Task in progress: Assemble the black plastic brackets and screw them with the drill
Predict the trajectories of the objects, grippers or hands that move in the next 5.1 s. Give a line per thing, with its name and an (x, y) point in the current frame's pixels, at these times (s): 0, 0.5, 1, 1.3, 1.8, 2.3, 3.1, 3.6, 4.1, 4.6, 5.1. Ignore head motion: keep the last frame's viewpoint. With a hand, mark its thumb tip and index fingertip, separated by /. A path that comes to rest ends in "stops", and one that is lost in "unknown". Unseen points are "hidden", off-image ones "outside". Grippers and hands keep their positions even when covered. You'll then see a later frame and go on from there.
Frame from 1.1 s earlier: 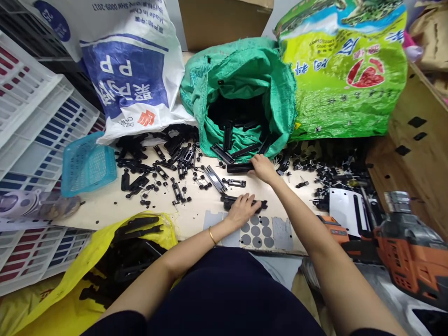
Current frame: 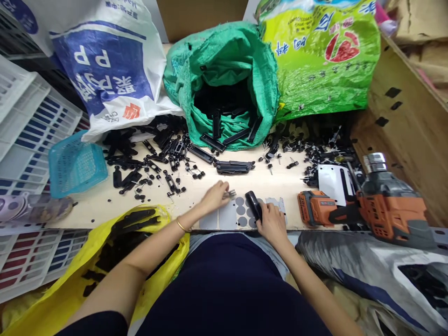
black plastic channel piece: (254, 205) (247, 199) (251, 198) (250, 198) (250, 196) (250, 196) (250, 195) (251, 196) (251, 196) (233, 198) (233, 197)
short black plastic link: (229, 194) (230, 197) (241, 196) (241, 192) (241, 192) (241, 192) (242, 190) (244, 195) (244, 196) (220, 190) (227, 206)
left hand: (227, 193)/(227, 187) (234, 198)/(234, 192) (243, 196)/(244, 189) (243, 192)/(245, 186) (241, 192)/(244, 186) (242, 192)/(244, 186) (245, 191)/(248, 185) (246, 191)/(250, 185) (246, 193)/(250, 187) (224, 190)/(226, 181) (224, 197)/(227, 184)
right hand: (261, 216)/(259, 203) (245, 201)/(247, 190) (249, 201)/(247, 189) (248, 201)/(246, 189) (248, 199)/(247, 187) (248, 199)/(246, 187) (248, 199)/(247, 187) (249, 200)/(247, 185) (249, 201)/(247, 185) (270, 163)/(269, 159) (275, 162)/(278, 163)

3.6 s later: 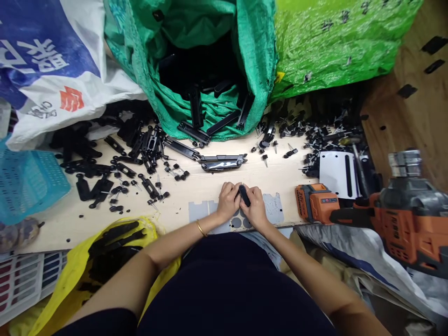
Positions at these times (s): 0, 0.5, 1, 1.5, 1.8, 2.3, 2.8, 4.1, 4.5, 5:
black plastic channel piece: (244, 195) (244, 195) (225, 200) (223, 201) (231, 196) (239, 215) (241, 212) (240, 207) (223, 191) (218, 193)
short black plastic link: (237, 193) (236, 194) (209, 189) (219, 206) (225, 218) hidden hidden hidden hidden (209, 201)
black forked bracket arm: hidden hidden hidden (286, 151) (281, 195) (283, 192) (267, 187) (269, 192) (252, 196) (252, 196)
small black-headed metal pin: hidden hidden hidden hidden hidden hidden hidden (263, 159) (263, 159) (243, 187)
left hand: (238, 190)/(243, 183) (239, 191)/(243, 184) (214, 190)/(215, 180) (213, 200)/(216, 185) (235, 201)/(232, 194) (245, 217)/(242, 219) (240, 218)/(240, 209) (234, 214)/(238, 202) (227, 193)/(237, 187) (178, 179)/(185, 176)
right hand: (242, 199)/(239, 182) (242, 200)/(239, 183) (265, 156)/(264, 150) (272, 155)/(275, 155) (258, 196)/(262, 193) (258, 208)/(254, 203) (251, 197)/(251, 201) (261, 188)/(252, 198) (264, 163)/(267, 162) (245, 184)/(249, 179)

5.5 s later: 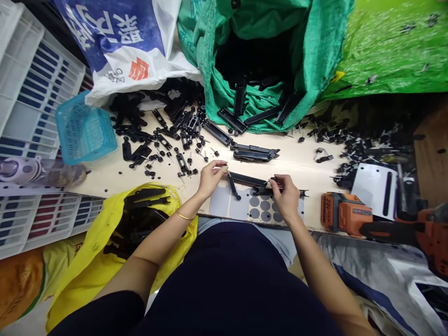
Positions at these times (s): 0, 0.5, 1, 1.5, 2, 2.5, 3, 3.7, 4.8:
black plastic channel piece: (248, 180) (247, 182) (246, 183) (246, 183) (251, 182) (255, 195) (254, 225) (255, 202) (259, 195)
black forked bracket arm: (273, 191) (277, 192) (280, 193) (281, 192) (281, 189) (275, 204) (273, 236) (278, 201) (273, 211)
left hand: (228, 167)/(226, 164) (229, 176)/(232, 173) (227, 182)/(233, 171) (228, 190)/(237, 174) (241, 202)/(254, 177) (251, 203)/(268, 186) (265, 259)/(269, 220) (277, 223)/(273, 201) (276, 221)/(275, 187)
right hand: (269, 181)/(271, 178) (262, 196)/(264, 179) (263, 194)/(261, 180) (264, 194)/(261, 179) (267, 193)/(261, 178) (273, 214)/(275, 199) (268, 263)/(278, 258) (289, 216)/(286, 215) (289, 209)/(263, 201)

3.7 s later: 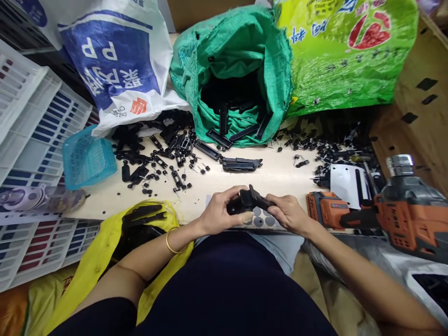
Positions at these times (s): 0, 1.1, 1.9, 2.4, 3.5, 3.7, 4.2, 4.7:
black plastic channel piece: (239, 203) (242, 196) (248, 174) (241, 174) stops
black forked bracket arm: (260, 200) (257, 209) (255, 175) (250, 176) stops
black plastic channel piece: (208, 150) (208, 150) (208, 150) (211, 143) (248, 198) stops
short black plastic link: hidden hidden hidden hidden (187, 159) (214, 191) (234, 196) (235, 196)
left hand: (255, 214)/(252, 198) (250, 210)/(251, 185) (237, 170)/(246, 162) (213, 146)/(218, 140) (190, 161)/(191, 155) (214, 195)/(218, 185) (237, 196)/(239, 190) (237, 196)/(237, 190)
right hand: (265, 208)/(267, 211) (265, 202)/(246, 201) (242, 130)/(239, 128) (236, 133)/(232, 129) (247, 201)/(248, 194) stops

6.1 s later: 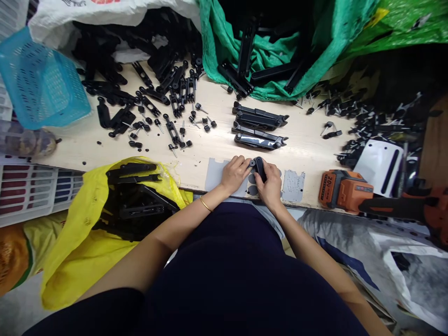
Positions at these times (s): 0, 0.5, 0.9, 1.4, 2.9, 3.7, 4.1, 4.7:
black plastic channel piece: (260, 169) (259, 170) (261, 170) (260, 170) (249, 178) (264, 168) (271, 177) (273, 191)
short black plastic link: (250, 164) (251, 163) (253, 163) (253, 164) (233, 166) (250, 198) (263, 220) (264, 237)
black forked bracket arm: hidden hidden hidden hidden (296, 181) (317, 160) (332, 162) (325, 165)
left hand: (250, 166)/(250, 161) (254, 166)/(256, 161) (255, 163)/(257, 159) (254, 164)/(258, 157) (234, 171)/(238, 155) (265, 177)/(263, 168) (269, 188)/(268, 177) (267, 203)/(269, 186)
right hand: (257, 173)/(258, 157) (257, 173)/(258, 157) (259, 174)/(260, 156) (259, 174)/(260, 155) (318, 184)/(306, 176) (302, 170)/(310, 148) (308, 161)/(309, 154) (304, 167)/(298, 160)

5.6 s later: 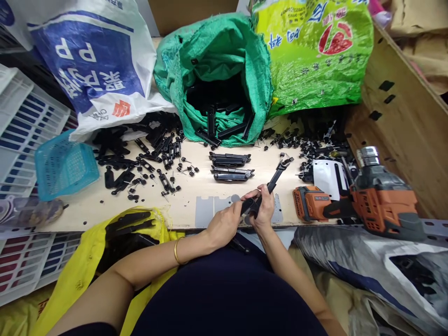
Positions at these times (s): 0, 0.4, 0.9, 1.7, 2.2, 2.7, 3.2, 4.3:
black plastic channel piece: (247, 205) (229, 198) (233, 199) (230, 192) (230, 192) (230, 191) (230, 193) (222, 192)
short black plastic link: (241, 245) (211, 217) (212, 217) (215, 202) (215, 202) (215, 202) (213, 202) (213, 195)
black forked bracket arm: (272, 183) (256, 198) (257, 193) (257, 198) (257, 198) (258, 197) (258, 200) (253, 203)
small black-headed metal pin: hidden hidden hidden (268, 141) (251, 196) (247, 189) (245, 192) hidden
small black-headed metal pin: hidden hidden (195, 169) (195, 169) (193, 171) (209, 182) (210, 186) hidden
left hand: (238, 216)/(242, 206) (226, 201)/(232, 195) (232, 199)/(235, 193) (210, 180)/(217, 175) (195, 175)/(197, 171) (210, 181)/(210, 178) (210, 187)/(214, 184) (215, 203)/(212, 188)
right hand: (264, 183)/(259, 187) (255, 199)/(255, 208) (238, 204)/(237, 193) (266, 145)/(264, 142) (254, 194)/(252, 192) (247, 192)/(242, 189) (245, 194)/(242, 191) (226, 194)/(212, 182)

